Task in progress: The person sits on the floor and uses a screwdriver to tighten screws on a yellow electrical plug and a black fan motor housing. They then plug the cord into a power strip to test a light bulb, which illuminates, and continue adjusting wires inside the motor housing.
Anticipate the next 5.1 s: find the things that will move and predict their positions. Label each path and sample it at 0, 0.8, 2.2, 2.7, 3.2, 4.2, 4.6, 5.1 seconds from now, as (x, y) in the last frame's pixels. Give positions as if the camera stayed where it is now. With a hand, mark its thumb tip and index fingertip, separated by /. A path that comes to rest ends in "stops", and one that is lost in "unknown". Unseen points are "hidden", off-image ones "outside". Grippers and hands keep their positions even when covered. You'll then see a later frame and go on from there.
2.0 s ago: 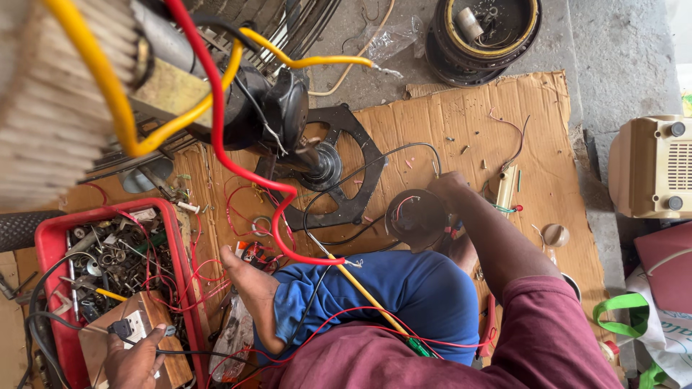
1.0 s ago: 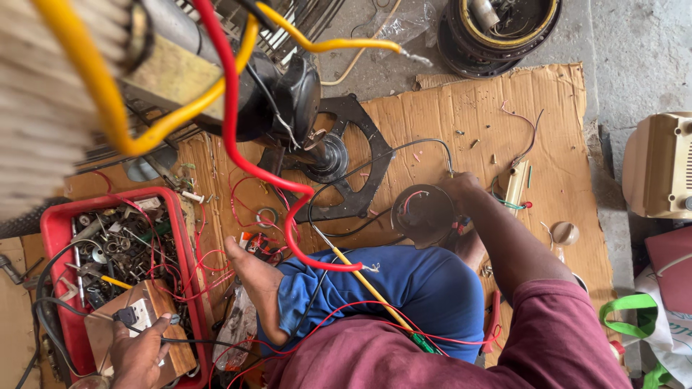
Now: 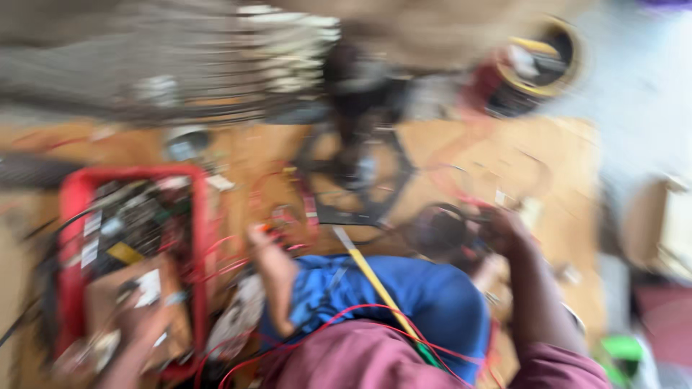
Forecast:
round black fan housing with wires: (439, 231) (439, 231) (439, 231) (449, 224) (406, 234) (399, 259) (402, 271) (383, 280)
black plug with cord: (128, 292) (128, 282) hidden (225, 228) (248, 269) stops
small yellow screwdriver: hidden (484, 232) (477, 241) (492, 239) (461, 246) (467, 251) (466, 255) (437, 256)
left hand: (173, 284)/(157, 279) (176, 283)/(135, 270) (326, 190)/(318, 180) (262, 219)/(266, 205) (364, 296)/(362, 284) (407, 273)/(405, 270) (411, 266)/(408, 268) (372, 291)/(377, 275)
right hand: (466, 203)/(463, 200) (457, 236)/(461, 249) (450, 235)/(454, 246) (474, 242)/(471, 226) (434, 253)/(438, 238) (428, 272)/(433, 252) (433, 280)/(432, 263) (410, 280)/(412, 269)

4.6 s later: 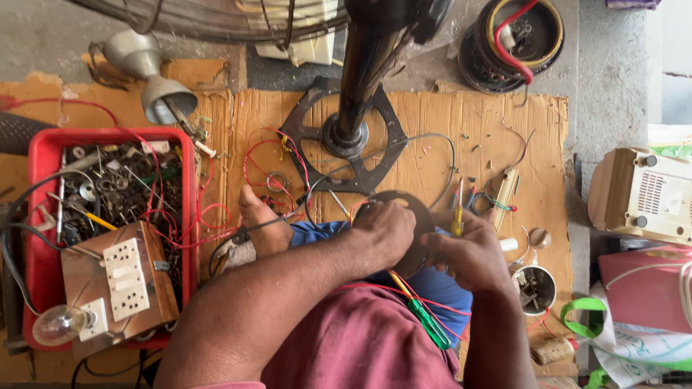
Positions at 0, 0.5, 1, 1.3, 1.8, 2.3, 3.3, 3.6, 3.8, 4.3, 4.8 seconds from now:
round black fan housing with wires: (398, 229) (377, 242) (365, 239) (366, 231) (365, 242) (385, 221) (387, 217) (385, 208) (386, 212) stops
small yellow screwdriver: (458, 214) (430, 217) (418, 214) (419, 207) (405, 212) (439, 210) (455, 204) (389, 200) (390, 199) (411, 196) (431, 193)
left hand: (403, 229)/(400, 232) (364, 258)/(368, 243) (380, 241)/(378, 235) (372, 227)/(372, 222) (360, 237)/(362, 233) (355, 167)/(352, 159) (357, 201)/(361, 205) (358, 206)/(359, 211) (350, 197)/(354, 200) (368, 207)/(367, 178) (364, 219)/(377, 196)
right hand: (426, 238)/(425, 224) (403, 241)/(405, 232) (393, 236)/(393, 228) (391, 230)/(390, 216) (391, 231)/(387, 213) (413, 225)/(414, 209) (415, 215)/(425, 197) (372, 221)/(367, 210) (373, 222)/(373, 221) (400, 214)/(396, 202) (407, 209)/(405, 188)

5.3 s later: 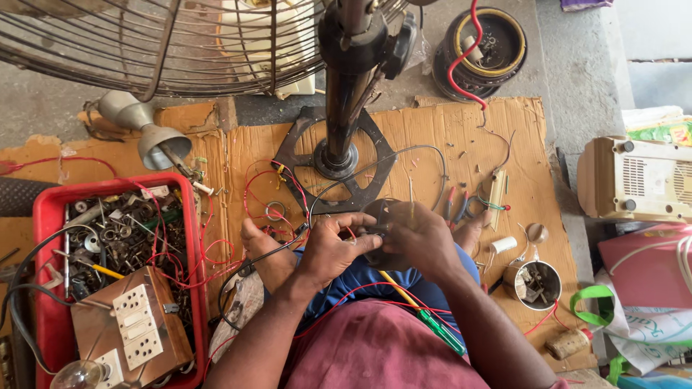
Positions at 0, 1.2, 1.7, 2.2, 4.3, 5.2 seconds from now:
round black fan housing with wires: (387, 231) (389, 228) (388, 229) (388, 232) (306, 273) (346, 263)
small yellow screwdriver: (412, 207) (416, 217) (399, 220) (509, 223) hidden hidden
left hand: (378, 240)/(375, 225) (371, 215)/(369, 208) (365, 219)/(368, 213) (371, 232)/(372, 219) (290, 275)/(284, 260) (324, 279)/(318, 259)
right hand: (393, 226)/(390, 213) (392, 229)/(394, 228) (386, 233)/(384, 230) (483, 206)/(486, 202) (569, 239)/(571, 246) (672, 276)/(662, 274)

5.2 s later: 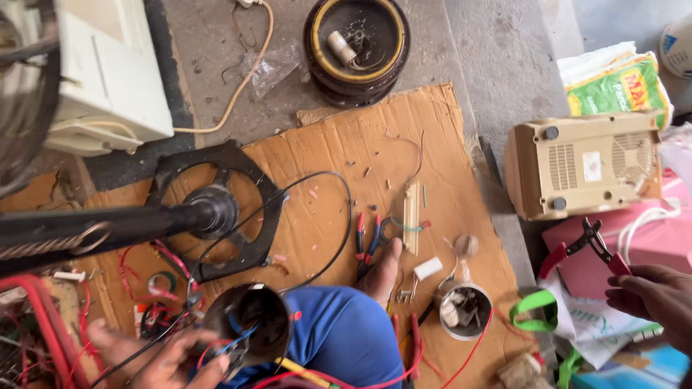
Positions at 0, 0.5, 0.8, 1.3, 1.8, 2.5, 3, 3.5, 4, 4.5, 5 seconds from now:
round black fan housing with wires: (249, 326) (259, 321) (260, 315) (259, 318) (254, 324) (260, 321) (256, 316) (271, 300) (284, 322) (285, 334) (286, 331)
red-handled wire stripper: (589, 246) (375, 344) (362, 326) (335, 378) (265, 358) (270, 342) (299, 294) (311, 356) (454, 287) (421, 268) (395, 303)
left hand: (221, 355)/(211, 333) (235, 350)/(233, 325) (235, 340)/(236, 318) (237, 343)/(236, 323) (230, 355)/(230, 346) (237, 347)/(234, 345) (239, 335)/(232, 311) (245, 303)/(250, 296) (260, 337)/(257, 299) (263, 375)/(256, 333) outside/(251, 349)
right hand: (614, 270)/(606, 265) (397, 364)/(393, 342) (353, 344)/(356, 315) outside outside (254, 378)/(271, 379) (273, 332)/(274, 321) outside/(298, 384) (415, 308)/(442, 263) (410, 254)/(406, 254) (334, 330)/(323, 314)

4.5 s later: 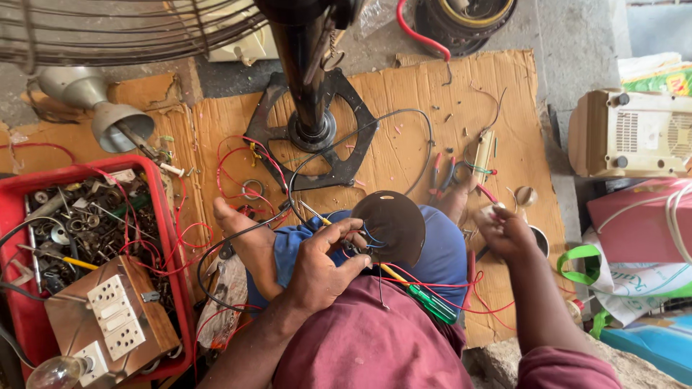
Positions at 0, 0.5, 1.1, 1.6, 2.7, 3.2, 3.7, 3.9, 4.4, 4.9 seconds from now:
round black fan housing with wires: (389, 227) (383, 229) (388, 230) (387, 232) (386, 212) (386, 212) (398, 214) (392, 214) (392, 219) (401, 225)
left hand: (366, 259)/(361, 224) (368, 270)/(360, 233) (371, 267)/(361, 225) (364, 260)/(357, 217) (365, 238)/(366, 222) (362, 222)/(366, 211) (363, 213)/(372, 210) (350, 212)/(362, 209) (354, 222)/(366, 221) (365, 231)/(375, 229)
right hand: (486, 191)/(478, 194) (421, 239)/(411, 225) (383, 251)/(384, 242) (400, 233)/(387, 226) (413, 217)/(401, 194) (411, 219)/(398, 201) (388, 248)/(392, 246) (406, 242)/(399, 246) (420, 233)/(412, 229) (401, 261)/(395, 254)

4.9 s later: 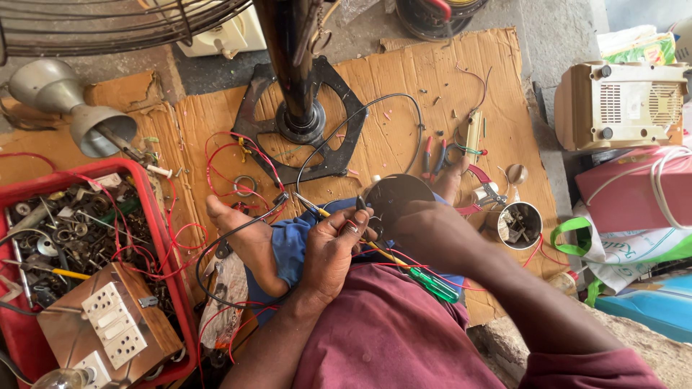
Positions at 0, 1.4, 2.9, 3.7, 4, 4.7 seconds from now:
round black fan housing with wires: (398, 207) (362, 205) (363, 199) (367, 198) (369, 189) (372, 199)
red-handled wire stripper: (483, 192) (483, 192) (390, 254) (385, 255) (393, 253) (425, 273)
left hand: (363, 216)/(372, 214) (343, 232)/(344, 231) (351, 243)/(356, 235) (355, 251)/(358, 234) (343, 235)/(349, 227) (347, 239)/(355, 235)
right hand: (400, 243)/(394, 237) (510, 185)/(505, 184) (387, 298)/(392, 290) (383, 300)/(385, 289) (383, 284)/(390, 266) (407, 224)/(397, 201)

